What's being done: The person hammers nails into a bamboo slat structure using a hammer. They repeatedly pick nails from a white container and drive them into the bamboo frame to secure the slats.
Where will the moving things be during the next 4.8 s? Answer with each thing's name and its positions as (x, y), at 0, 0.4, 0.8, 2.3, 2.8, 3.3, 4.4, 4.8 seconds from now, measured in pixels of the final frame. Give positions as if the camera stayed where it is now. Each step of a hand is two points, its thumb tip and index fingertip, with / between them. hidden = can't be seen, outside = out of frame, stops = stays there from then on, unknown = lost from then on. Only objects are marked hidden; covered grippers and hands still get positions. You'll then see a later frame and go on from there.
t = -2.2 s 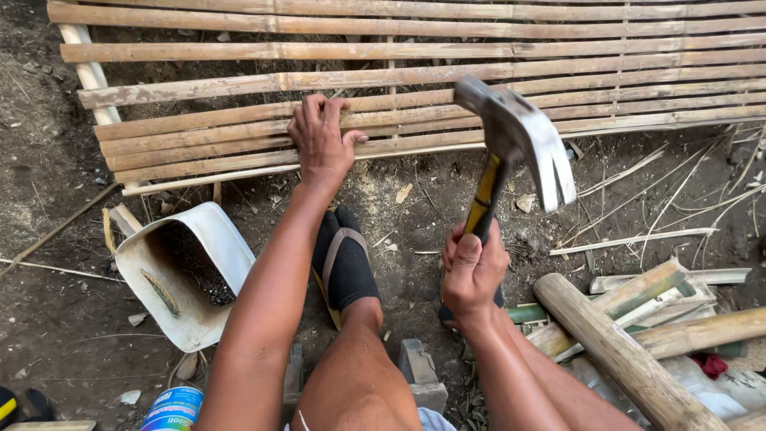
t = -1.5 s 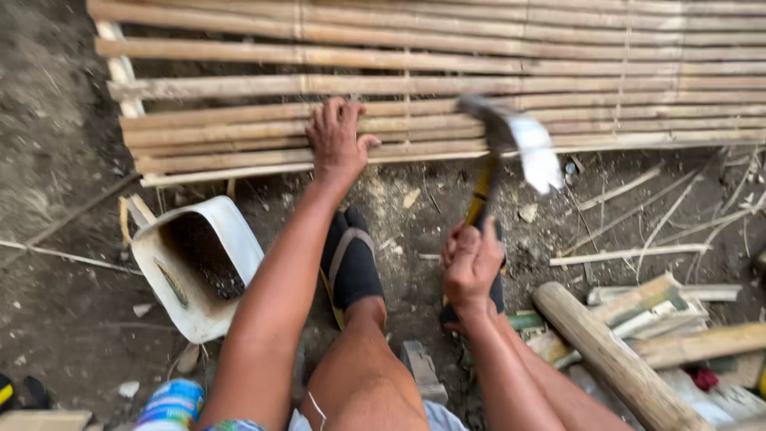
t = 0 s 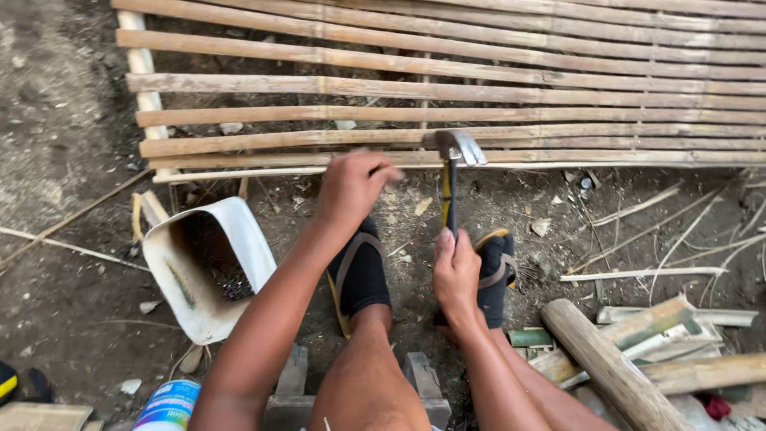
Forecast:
claw hammer with yellow and black handle: (449, 180) (475, 160) (460, 160) (562, 239) (456, 153) (331, 189) (246, 157) (215, 138)
left hand: (394, 171)/(396, 170) (421, 135)/(425, 129) (423, 135)/(422, 129) (410, 131)/(388, 109) (420, 122)/(395, 96) (247, 245)/(238, 231) (189, 271)/(180, 276) (192, 182)/(179, 168)
right hand: (445, 231)/(443, 245) (478, 216)/(472, 234) (464, 211)/(466, 226) (482, 247)/(470, 234) (456, 202)/(457, 215) (359, 235)/(366, 252) (278, 195)/(307, 207) (255, 184)/(284, 198)

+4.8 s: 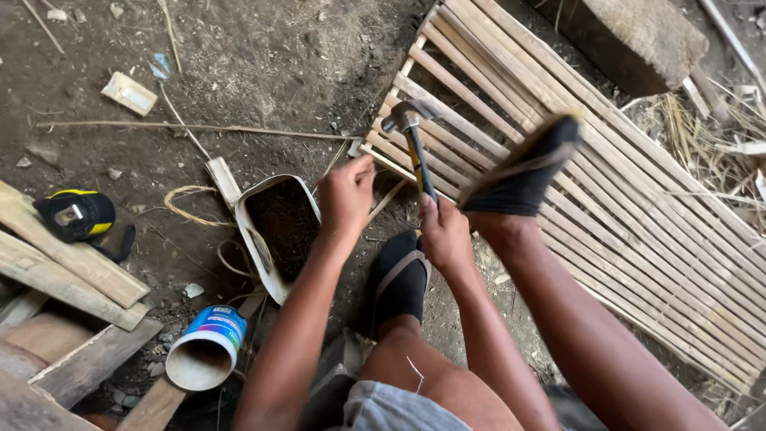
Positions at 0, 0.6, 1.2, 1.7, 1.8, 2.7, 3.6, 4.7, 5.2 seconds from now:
claw hammer with yellow and black handle: (415, 150) (417, 164) (422, 164) (413, 173) (415, 176) (419, 165) (428, 147) (476, 181) (433, 172)
left hand: (371, 167)/(368, 152) (368, 138)/(371, 131) (364, 137)/(364, 127) (367, 132)/(366, 124) (374, 141)/(373, 136) (403, 173)/(408, 159) (402, 179)/(415, 164) (393, 167)/(353, 142) (367, 168)/(357, 150)
right hand: (425, 197)/(426, 218) (432, 216)/(433, 232) (425, 206)/(426, 214) (473, 202)/(481, 195) (475, 206)/(481, 195) (431, 212)/(433, 226) (439, 209)/(437, 214) (463, 223)/(446, 220) (441, 218)/(433, 234)

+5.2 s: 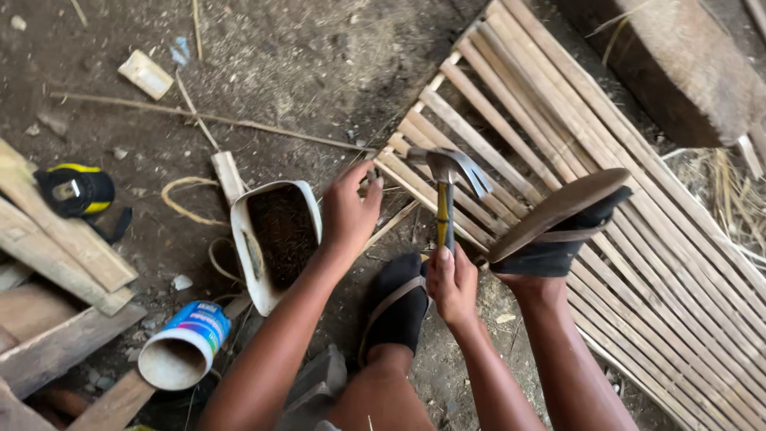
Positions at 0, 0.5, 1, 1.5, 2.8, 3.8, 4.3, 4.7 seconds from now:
claw hammer with yellow and black handle: (444, 200) (427, 207) (426, 195) (441, 220) (501, 212) stops
green split bamboo piece: hidden hidden hidden hidden hidden outside (373, 72) (349, 40)
left hand: (376, 184)/(369, 164) (312, 236)/(313, 245) (296, 222)/(295, 222) (425, 184)/(426, 173) (478, 228)/(475, 228) (373, 168)/(380, 181) (361, 181)/(377, 182) (363, 187)/(374, 185)
right hand: (446, 250)/(435, 264) (432, 255)/(426, 272) (430, 246)/(426, 264) (443, 263)/(448, 280) (506, 262)/(505, 256) outside (366, 64)/(400, 44) (338, 46)/(363, 10)

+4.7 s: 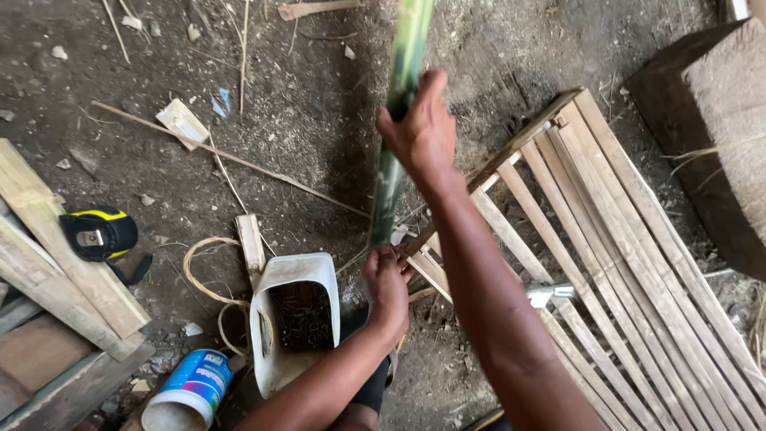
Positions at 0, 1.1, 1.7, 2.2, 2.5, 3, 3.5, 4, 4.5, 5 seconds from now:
claw hammer with yellow and black handle: (539, 299) (539, 299) (539, 299) (516, 313) (527, 353) (451, 306) (447, 316) (468, 316) (532, 382) (468, 318)
green split bamboo piece: (401, 114) (394, 175) stops
bamboo slat panel: (610, 299) (615, 304) (616, 321) stops
left hand: (386, 251)/(398, 249) (387, 247)/(399, 244) (395, 205)/(396, 210) (393, 219)/(393, 212) (411, 219)/(414, 210) (411, 225)/(418, 215) (409, 223)/(416, 215) (437, 241)/(410, 199) (438, 237)/(412, 197) (389, 266)/(382, 243)
right hand: (387, 107)/(421, 77) (391, 205)/(414, 208) (463, 167)/(485, 176) (497, 350)/(517, 341) (504, 380)/(510, 379) (445, 344)/(435, 346) (440, 348)/(441, 346) (460, 368)/(451, 373) (480, 405)/(466, 368) (458, 363)/(448, 367)

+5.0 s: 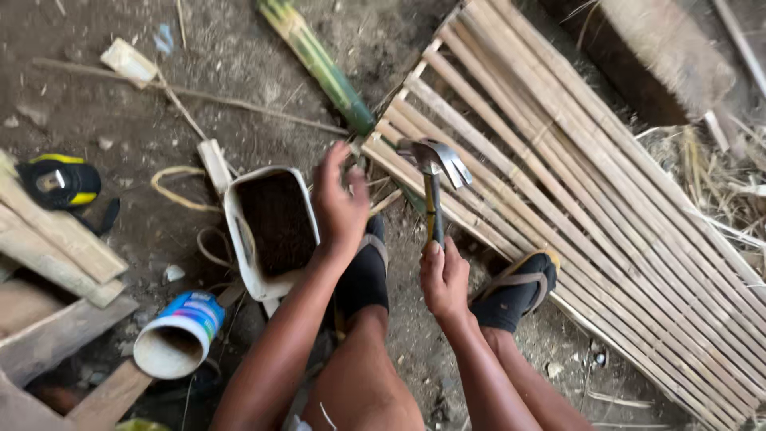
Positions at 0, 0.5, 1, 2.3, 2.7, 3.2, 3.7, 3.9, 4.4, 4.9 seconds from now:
claw hammer with yellow and black handle: (432, 194) (336, 231) (426, 164) (443, 164) (463, 169) (518, 205) (428, 157) (457, 166) (344, 217) (393, 189)
left hand: (353, 172)/(340, 146) (295, 208)/(299, 215) (319, 162)/(319, 159) (389, 126)/(382, 110) (401, 143)/(371, 119) (403, 144)/(371, 119) (402, 143)/(365, 119) (387, 149)/(355, 120) (285, 222)/(286, 230) (333, 168)/(329, 165)
right hand: (435, 247)/(429, 262) (368, 269)/(375, 279) (427, 215)/(422, 231) (430, 220)/(423, 237) (435, 232)/(421, 245) (472, 236)/(434, 231) (420, 210)/(416, 221) (441, 226)/(428, 236) (356, 268)/(359, 279) (386, 239)/(380, 255)

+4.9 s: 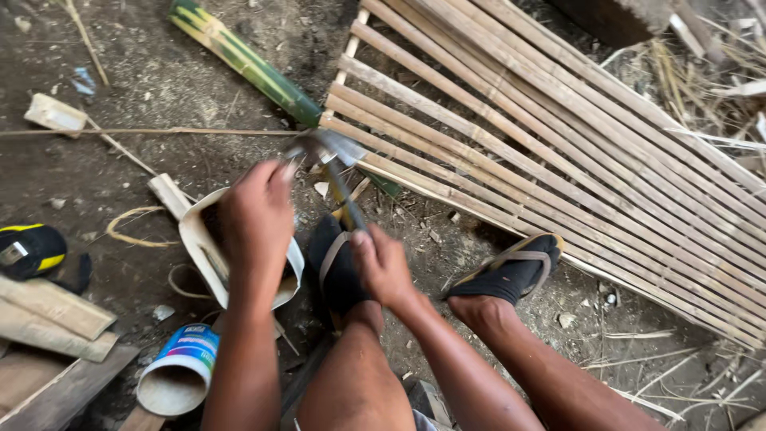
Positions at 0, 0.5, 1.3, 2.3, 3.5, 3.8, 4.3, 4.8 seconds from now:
claw hammer with yellow and black handle: (337, 183) (383, 136) (386, 114) (393, 150) (383, 125) (427, 111) (380, 113) (289, 200)
left hand: (282, 173)/(279, 171) (333, 95)/(332, 83) (330, 93)/(332, 82) (345, 98)/(307, 82) (356, 108)/(312, 91) (361, 103)/(309, 87) (355, 105)/(304, 80) (264, 214)/(266, 216)
right hand: (358, 231)/(358, 248) (392, 181)/(395, 202) (397, 171)/(392, 190) (401, 193)/(399, 213) (393, 163)/(393, 178) (409, 169)/(402, 158) (393, 165)/(404, 176) (330, 246)/(344, 250)

